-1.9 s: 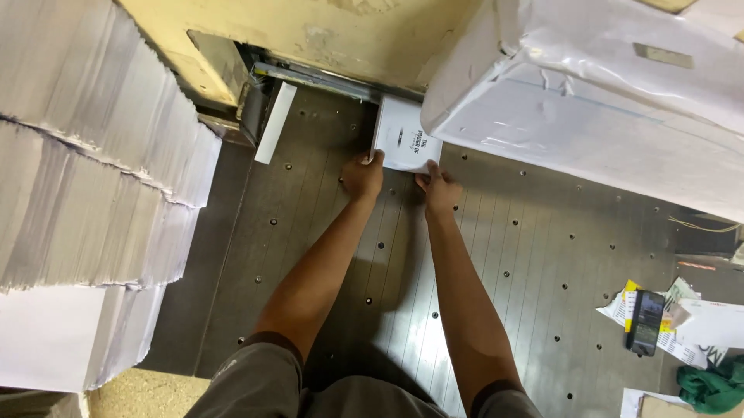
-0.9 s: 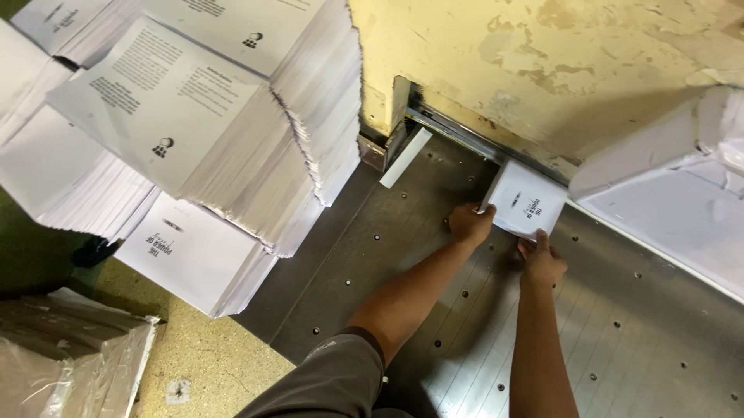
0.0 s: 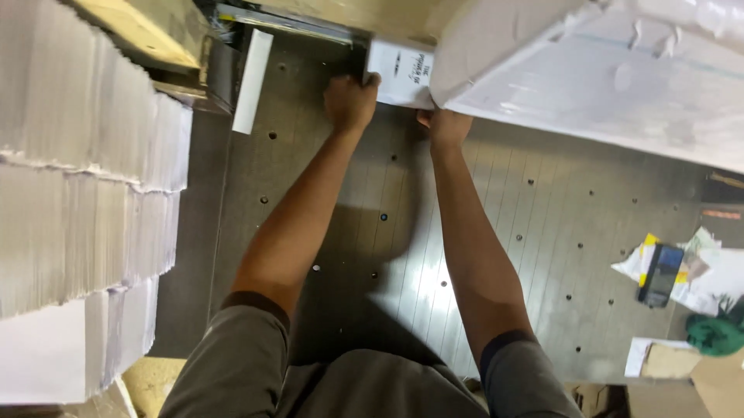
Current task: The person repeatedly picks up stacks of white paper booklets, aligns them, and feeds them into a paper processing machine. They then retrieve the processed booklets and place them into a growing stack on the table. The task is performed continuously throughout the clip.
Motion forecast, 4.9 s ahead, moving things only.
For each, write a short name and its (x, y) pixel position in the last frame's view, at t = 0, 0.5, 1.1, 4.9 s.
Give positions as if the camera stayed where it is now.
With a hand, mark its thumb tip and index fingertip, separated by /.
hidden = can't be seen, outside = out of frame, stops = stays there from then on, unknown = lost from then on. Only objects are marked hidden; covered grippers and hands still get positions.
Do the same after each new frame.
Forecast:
small white booklet stack with title cover: (402, 73) (391, 64) (386, 64) (403, 92)
left hand: (376, 76)/(366, 93) (372, 67)/(361, 37) (371, 69)/(359, 38) (366, 250)/(328, 222)
right hand: (434, 98)/(449, 99) (421, 93)/(437, 90) (422, 95)/(437, 83) unknown

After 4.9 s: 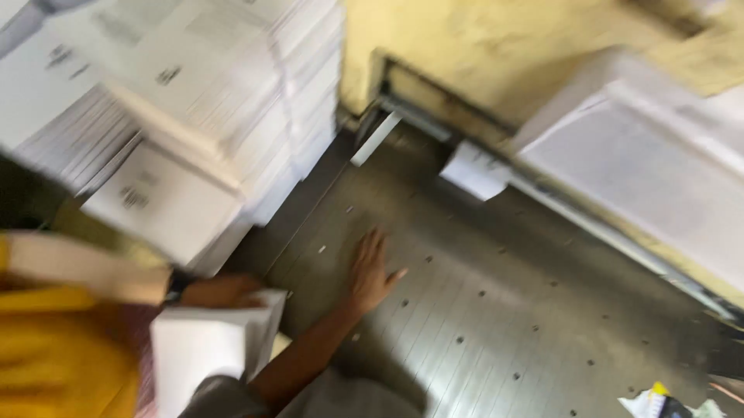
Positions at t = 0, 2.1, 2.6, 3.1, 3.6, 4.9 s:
small white booklet stack with title cover: (475, 172) (475, 172) (475, 172) (475, 172) (475, 172) (474, 156)
left hand: (404, 270)/(385, 237) (300, 352)/(291, 312) (299, 311)/(296, 322) (298, 306)/(293, 323) (298, 304)/(294, 320) (448, 193)/(449, 189)

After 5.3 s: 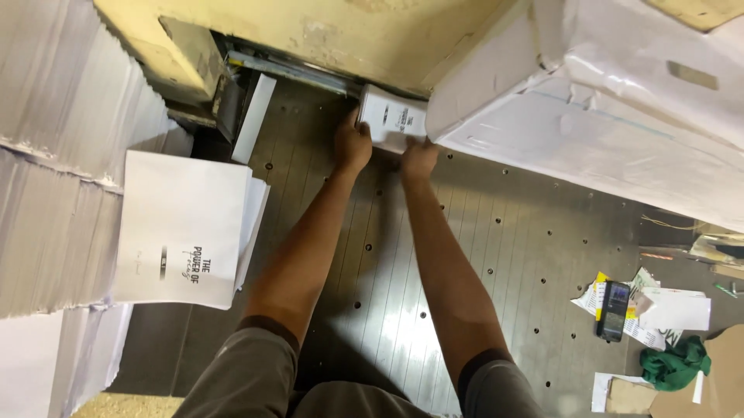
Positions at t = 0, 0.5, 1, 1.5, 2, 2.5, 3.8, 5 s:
small white booklet stack with title cover: (393, 120) (333, 270) outside outside (321, 410) (324, 410) (407, 410) (537, 342)
left hand: (366, 123)/(360, 107) (321, 281)/(291, 270) (273, 415)/(269, 405) (306, 412)/(288, 398) (310, 397)/(296, 391) (309, 400)/(297, 395) (332, 339)/(343, 346) (470, 334)/(480, 298)
right hand: (409, 137)/(424, 133) (360, 253)/(362, 228) (311, 380)/(301, 347) (326, 379)/(331, 349) outside/(319, 402) outside/(317, 405) (423, 394)/(414, 376) (521, 344)/(539, 314)

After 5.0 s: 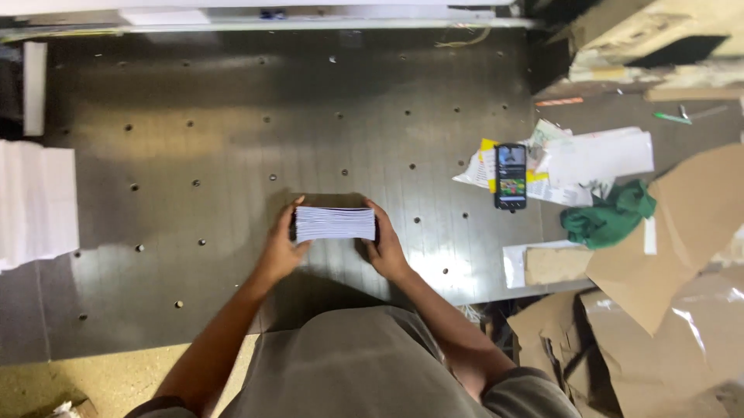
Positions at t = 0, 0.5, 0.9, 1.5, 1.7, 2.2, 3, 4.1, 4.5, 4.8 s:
small white booklet stack with title cover: (335, 223) (391, 179) (473, 93) (515, 78) stops
small white booklet stack with text page: (165, 16) hidden hidden hidden hidden hidden (185, 100) (244, 218) (240, 214) (247, 213)
left hand: (310, 241)/(296, 199) (374, 183)/(354, 165) (465, 77)/(448, 63) (512, 56)/(503, 31) (455, 56)/(443, 54) (145, 41)/(120, 26) (173, 112)/(178, 117) (234, 226)/(222, 202) (230, 225)/(217, 198) (231, 229)/(215, 198)
right hand: (365, 236)/(369, 199) (409, 200)/(414, 185) (467, 122)/(463, 131) (487, 124)/(499, 111) (489, 106)/(497, 123) (246, 43)/(260, 37) (186, 106)/(218, 100) (264, 233)/(280, 203) (260, 234)/(276, 201) (272, 235)/(284, 199)

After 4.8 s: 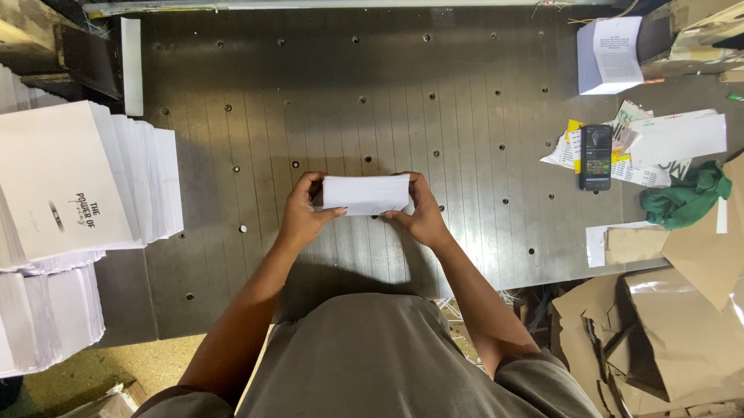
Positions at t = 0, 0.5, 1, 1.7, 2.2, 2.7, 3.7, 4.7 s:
small white booklet stack with text page: (366, 194) (365, 194) (362, 209) (373, 203) (373, 203) (373, 205) (391, 228) (553, 71)
left hand: (346, 211)/(329, 179) (354, 202)/(338, 169) (367, 217)/(350, 221) (364, 227)/(354, 216) (364, 226)/(353, 215) (366, 221)/(354, 215) (376, 238)/(362, 227) (568, 41)/(540, 33)
right hand: (385, 215)/(397, 180) (385, 208)/(402, 165) (383, 200)/(382, 178) (368, 227)/(377, 199) (368, 228)/(376, 198) (370, 227)/(377, 197) (433, 220)/(436, 202) (575, 84)/(560, 97)

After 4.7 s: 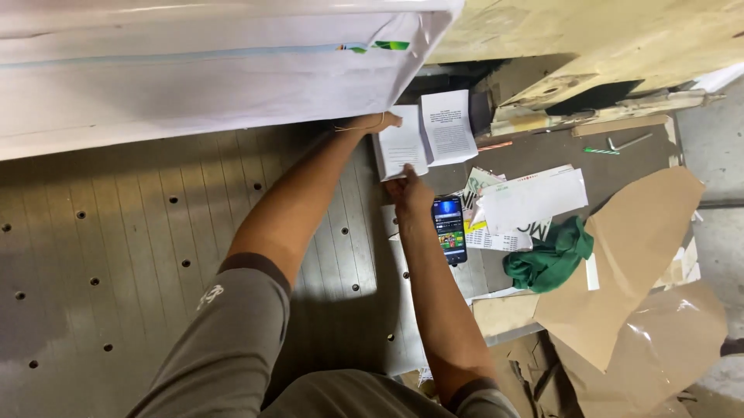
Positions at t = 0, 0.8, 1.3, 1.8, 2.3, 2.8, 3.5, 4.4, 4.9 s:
small white booklet stack with text page: (400, 143) (425, 135) stops
left hand: (402, 117)/(383, 105) (276, 289)/(282, 275) outside outside outside outside outside outside outside
right hand: (408, 164)/(403, 172) (300, 326)/(298, 323) outside outside outside outside outside outside outside

